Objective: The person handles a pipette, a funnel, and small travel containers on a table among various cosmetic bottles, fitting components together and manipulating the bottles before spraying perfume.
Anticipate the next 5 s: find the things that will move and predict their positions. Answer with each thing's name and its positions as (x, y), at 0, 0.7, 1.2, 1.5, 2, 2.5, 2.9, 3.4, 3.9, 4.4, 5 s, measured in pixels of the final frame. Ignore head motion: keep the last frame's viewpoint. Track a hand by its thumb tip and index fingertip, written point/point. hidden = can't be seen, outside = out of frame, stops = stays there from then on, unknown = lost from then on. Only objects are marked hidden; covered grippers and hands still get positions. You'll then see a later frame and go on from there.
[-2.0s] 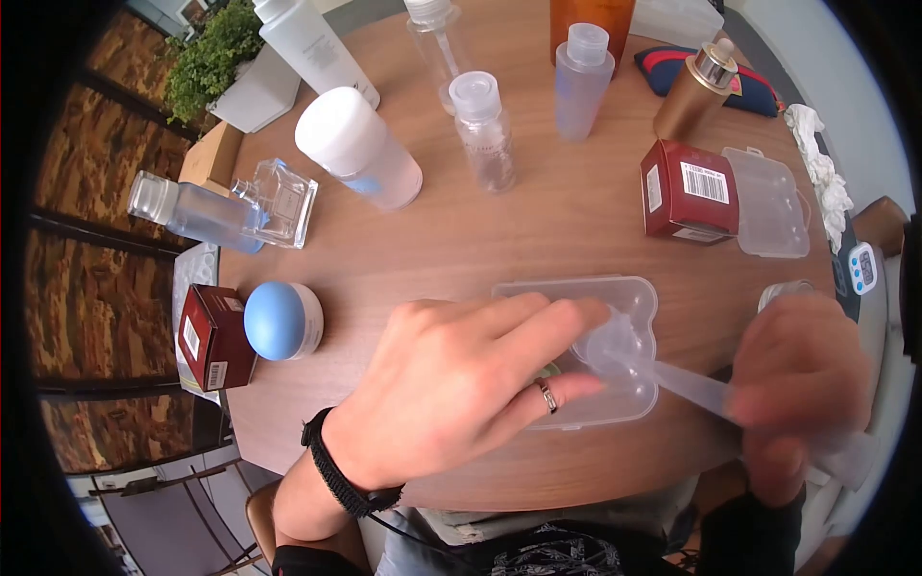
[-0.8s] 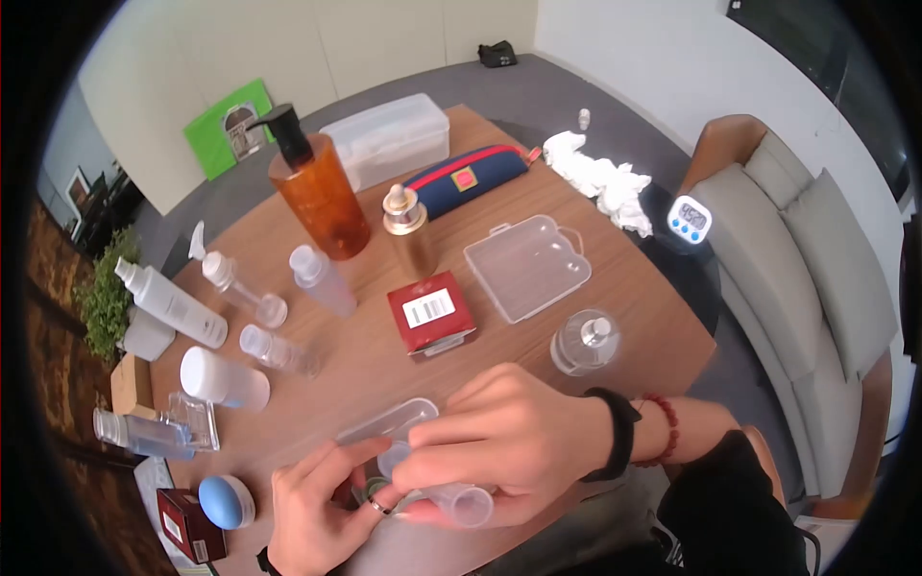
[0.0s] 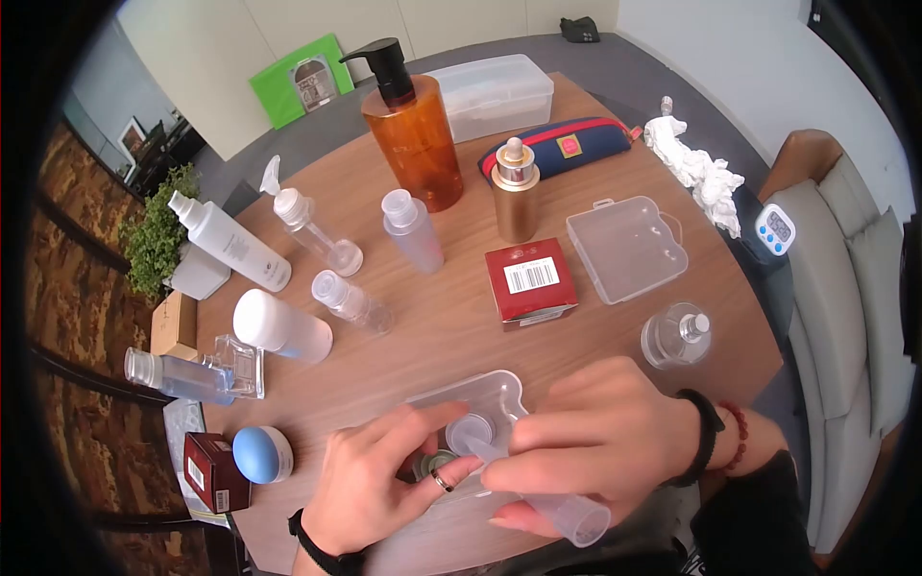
translucent plastic pipette: (536, 491) (528, 488) (530, 475) (538, 475) (594, 277) (602, 305) (514, 250) (517, 253) (444, 329) (433, 331) (513, 261)
left hand: (472, 468)/(457, 415) (429, 463)/(448, 421) (449, 459)/(447, 420) (465, 459)/(448, 416) stops
right hand: (518, 500)/(517, 475) (506, 508)/(494, 484) (512, 497)/(485, 478) (519, 494)/(495, 464) (611, 310)/(597, 255) (627, 329)/(609, 281) (555, 319)/(506, 266) (575, 334)/(518, 261) (507, 412)/(442, 376) (507, 401)/(452, 349) (553, 350)/(522, 267)

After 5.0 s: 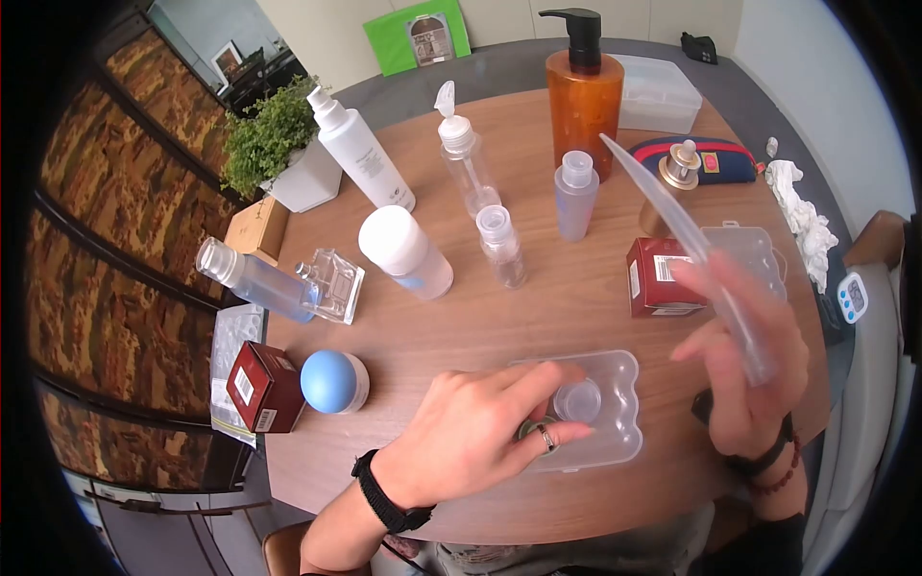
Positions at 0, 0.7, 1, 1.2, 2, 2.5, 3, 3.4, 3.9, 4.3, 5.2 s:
translucent plastic pipette: (699, 248) (784, 225) (761, 231) (738, 234) (672, 405) (677, 419) (668, 428) (656, 425) (650, 427) (655, 427) (662, 428)
left hand: (579, 433)/(576, 379) (574, 429)/(571, 386) (572, 427)/(564, 388) (573, 425)/(565, 385) (564, 424)/(560, 382) (563, 430)/(558, 389) (563, 428)/(540, 396) (571, 427)/(549, 389) (555, 437)/(550, 379) (314, 268)/(283, 237) (324, 275)/(305, 255)
right hand: (705, 337)/(711, 254) (800, 286)/(791, 217) (782, 286)/(771, 224) (756, 333)/(754, 253) (727, 445)/(696, 382) (750, 459)/(718, 399) (722, 500)/(706, 424) (684, 496)/(681, 420) (665, 499)/(671, 423) (677, 484)/(682, 417) (711, 495)/(690, 410)

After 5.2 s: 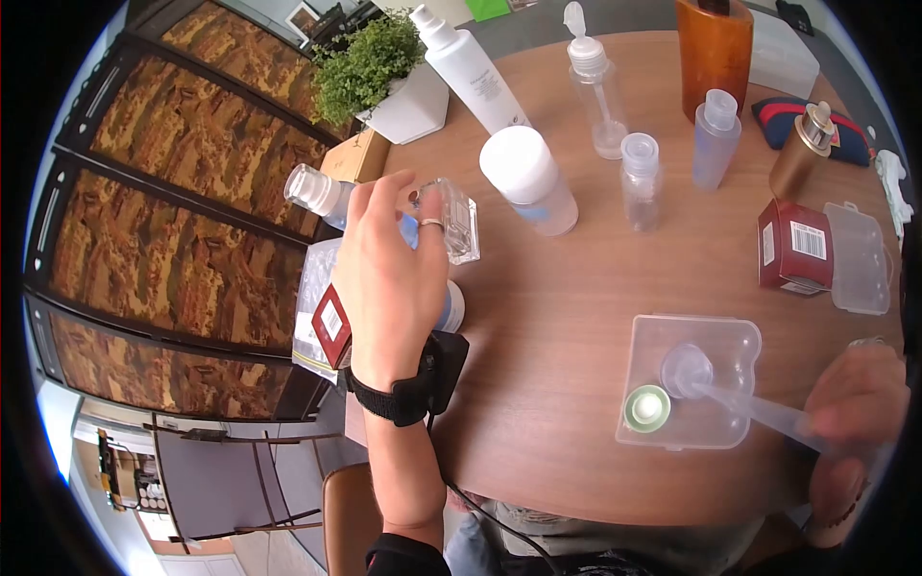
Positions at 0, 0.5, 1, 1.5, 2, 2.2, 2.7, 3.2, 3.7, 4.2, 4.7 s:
translucent plastic pipette: (792, 425) (791, 423) (790, 429) (787, 425) (805, 418) (808, 414) (842, 411) (866, 371) (876, 366) (862, 387) (868, 367)
square clear glass perfume bottle: (449, 220) (449, 222) (470, 226) (471, 226) (475, 226) (478, 225) (464, 219) (276, 298) (504, 455) (492, 450) (620, 367)
left hand: (430, 204)/(409, 181) (409, 204)/(412, 204) (418, 196)/(408, 215) (406, 243)/(420, 207) (423, 245)/(434, 188) (455, 243)/(450, 190) (479, 229)/(433, 208) (239, 308)/(281, 225) (389, 444)/(556, 360) (355, 456)/(552, 357) (685, 416)/(647, 287)
right hand: (817, 513)/(818, 409) (821, 518)/(818, 403) (808, 528)/(812, 415) (810, 532)/(813, 413) (820, 505)/(835, 430) (826, 503)/(835, 424) (855, 446)/(839, 394) (880, 358)/(860, 357) (878, 362)/(863, 365) (872, 364)/(854, 378) (875, 359)/(858, 375)

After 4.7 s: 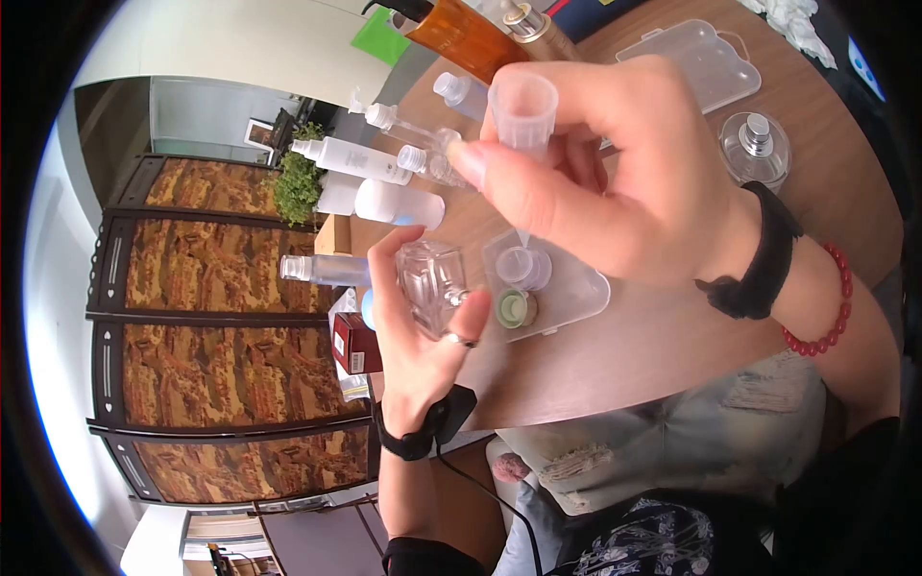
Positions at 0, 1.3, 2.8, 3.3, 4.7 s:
translucent plastic pipette: (523, 161) (536, 188) (515, 208) (490, 208) (489, 212)
square clear glass perfume bottle: (432, 284) (381, 264) (410, 262) (414, 262) (421, 260)
left hand: (485, 297)/(417, 231) (344, 276)/(400, 212) (429, 271)/(420, 225) (440, 267)/(419, 227) (443, 260)/(426, 232)
right hand: (489, 156)/(533, 174) (516, 184)/(526, 197) (490, 219)/(540, 214) (454, 151)/(537, 181) (457, 179)/(531, 181)

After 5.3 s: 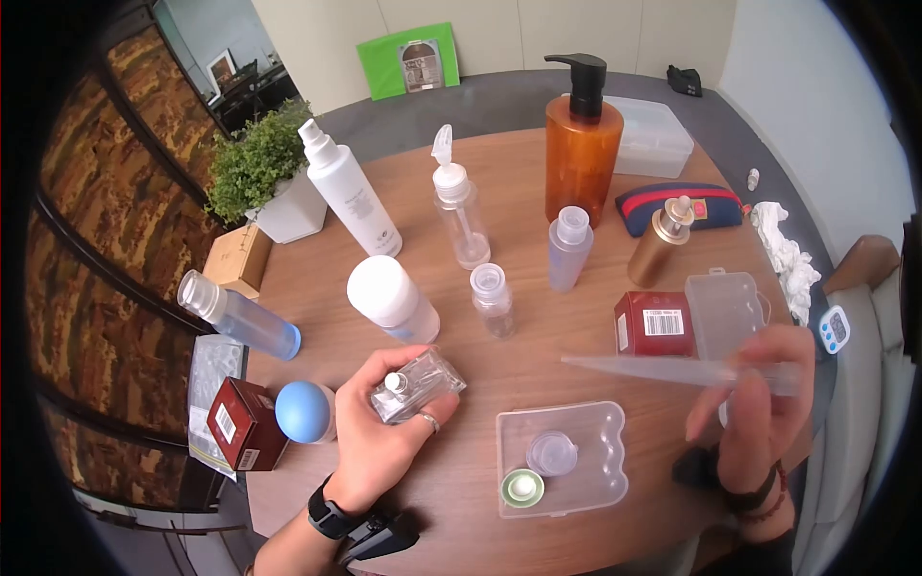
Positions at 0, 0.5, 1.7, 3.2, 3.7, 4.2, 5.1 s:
translucent plastic pipette: (689, 372) (680, 235) (653, 303) (663, 283) (671, 245) (693, 237) (668, 261)
right hand: (740, 394)/(737, 354) (697, 378)/(699, 306) (712, 338)/(695, 306) (706, 350)/(699, 304) (750, 340)/(745, 273) (745, 334)/(730, 287) (715, 353)/(707, 307)

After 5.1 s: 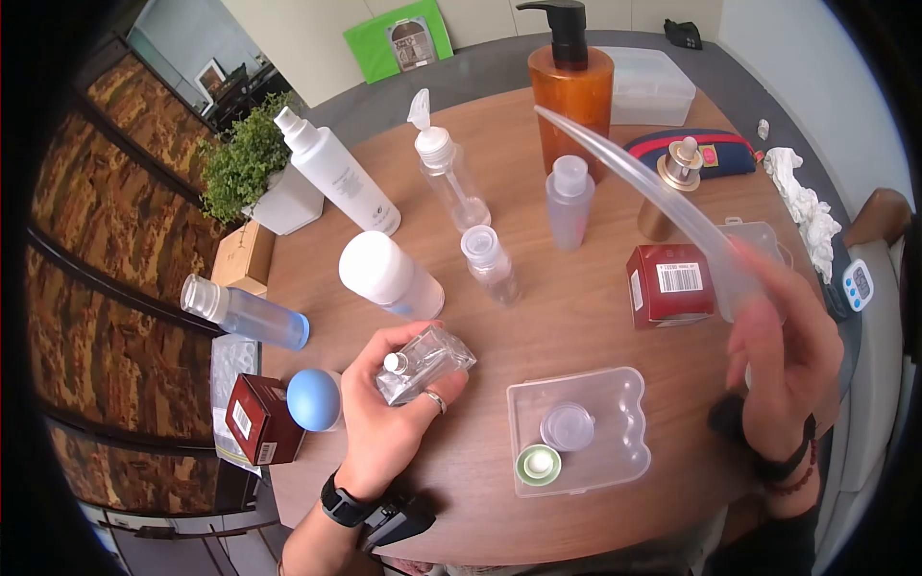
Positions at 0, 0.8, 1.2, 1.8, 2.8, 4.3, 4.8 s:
translucent plastic pipette: (677, 209) (667, 200) (665, 244) (718, 188) (712, 170) stops
right hand: (738, 311)/(725, 259) (743, 286)/(733, 213) (746, 311)/(726, 234) (749, 313)/(739, 212) (746, 275)/(732, 196) (736, 289)/(732, 207) (719, 298)/(717, 221)

